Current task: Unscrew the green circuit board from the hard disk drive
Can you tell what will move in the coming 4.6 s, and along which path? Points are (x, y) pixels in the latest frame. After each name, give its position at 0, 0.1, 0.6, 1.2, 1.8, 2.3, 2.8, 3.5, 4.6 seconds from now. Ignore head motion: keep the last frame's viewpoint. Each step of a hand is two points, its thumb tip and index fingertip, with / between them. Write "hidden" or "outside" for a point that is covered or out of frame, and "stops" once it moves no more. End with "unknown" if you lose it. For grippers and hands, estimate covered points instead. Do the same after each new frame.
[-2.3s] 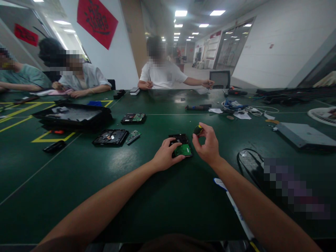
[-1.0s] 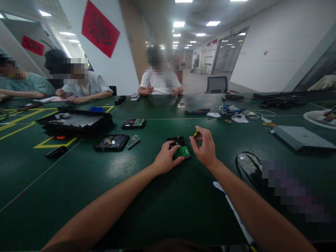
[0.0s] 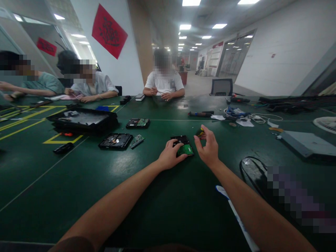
right hand: (197, 138)/(202, 125) (197, 138)/(202, 125) (197, 139)/(203, 125) (198, 139)/(204, 125) (198, 139)/(204, 126) (198, 138)/(203, 125) (199, 137)/(204, 125) (200, 137)/(204, 125) (198, 125)/(197, 124)

